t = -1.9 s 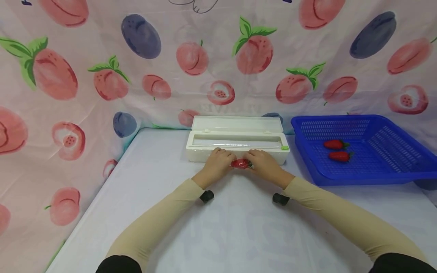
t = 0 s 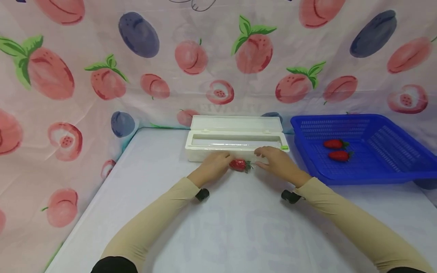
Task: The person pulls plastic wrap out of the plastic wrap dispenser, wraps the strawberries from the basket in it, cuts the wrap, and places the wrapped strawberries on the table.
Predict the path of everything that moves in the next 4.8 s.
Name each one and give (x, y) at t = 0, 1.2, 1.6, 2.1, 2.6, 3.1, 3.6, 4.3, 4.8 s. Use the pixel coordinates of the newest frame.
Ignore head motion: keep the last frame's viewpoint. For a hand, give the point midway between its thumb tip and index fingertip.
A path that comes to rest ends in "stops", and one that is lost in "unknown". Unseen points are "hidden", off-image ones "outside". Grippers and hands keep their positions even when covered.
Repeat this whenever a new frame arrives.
green slide cutter: (284, 147) (284, 147) (284, 148) (285, 148) (281, 148) (249, 147) (226, 147) (212, 147) (196, 146)
left hand: (233, 162) (271, 147) (280, 146) (284, 147) (280, 145) (250, 148) (227, 148) (211, 148) (196, 147)
right hand: (256, 159) (273, 149) (275, 148) (276, 148) (274, 148) stops

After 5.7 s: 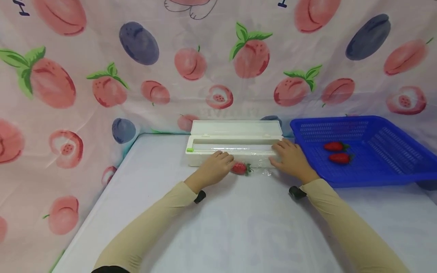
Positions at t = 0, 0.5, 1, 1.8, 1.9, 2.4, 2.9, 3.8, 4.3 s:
red strawberry: (240, 168) (242, 169) (241, 170) (238, 188) (239, 189) (241, 190) (241, 190) (240, 186) (240, 184)
clear plastic wrap sheet: (247, 168) (249, 167) (240, 168) (236, 183) (236, 184) (234, 187) (239, 188) (239, 185) (239, 184)
left hand: (233, 163) (237, 164) (239, 164) (238, 185) (237, 186) (229, 186) (236, 191) (236, 187) (234, 186)
right hand: (272, 153) (263, 154) (246, 171) (245, 188) (246, 189) (246, 191) (243, 190) (244, 188) (243, 182)

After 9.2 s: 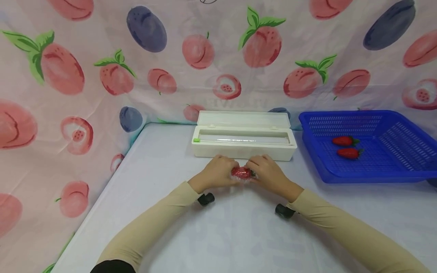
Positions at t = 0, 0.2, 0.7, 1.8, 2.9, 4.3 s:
red strawberry: (242, 173) (243, 172) (239, 172) (216, 162) (154, 157) (144, 162)
clear plastic wrap sheet: (242, 174) (243, 174) (239, 172) (216, 162) (154, 157) (144, 162)
left hand: (241, 177) (241, 174) (241, 171) (214, 162) (152, 160) (141, 164)
right hand: (248, 174) (246, 174) (244, 172) (223, 162) (161, 151) (152, 151)

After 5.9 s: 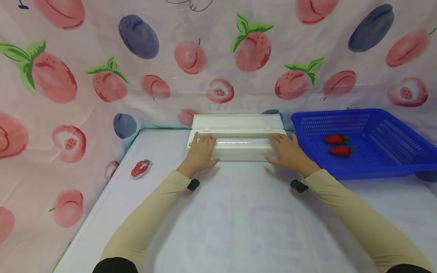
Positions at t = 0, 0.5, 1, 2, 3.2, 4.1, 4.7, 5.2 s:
clear plastic wrap sheet: (239, 142) (239, 142) (241, 140) (252, 137) (239, 135) (241, 131) (239, 131) (237, 129)
left hand: (218, 149) (219, 148) (219, 142) (236, 137) (208, 130) (208, 125) (205, 129) (198, 125)
right hand: (268, 147) (265, 142) (269, 138) (270, 134) (272, 129) (276, 119) stops

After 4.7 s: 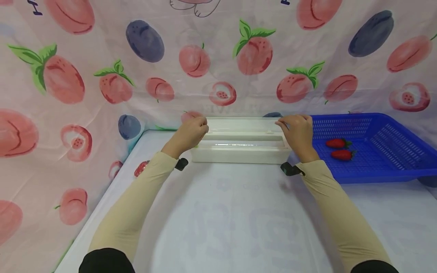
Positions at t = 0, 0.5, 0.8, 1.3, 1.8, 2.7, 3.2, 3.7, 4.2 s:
clear plastic wrap sheet: (241, 133) (239, 131) (240, 130) (241, 128) (242, 125) (243, 137) (241, 165) (241, 178) (239, 177)
left hand: (207, 131) (200, 126) (199, 122) (197, 119) (196, 114) (192, 134) (193, 178) (195, 195) (199, 199)
right hand: (278, 120) (279, 120) (282, 117) (285, 113) (290, 106) (297, 122) (295, 169) (286, 196) (280, 198)

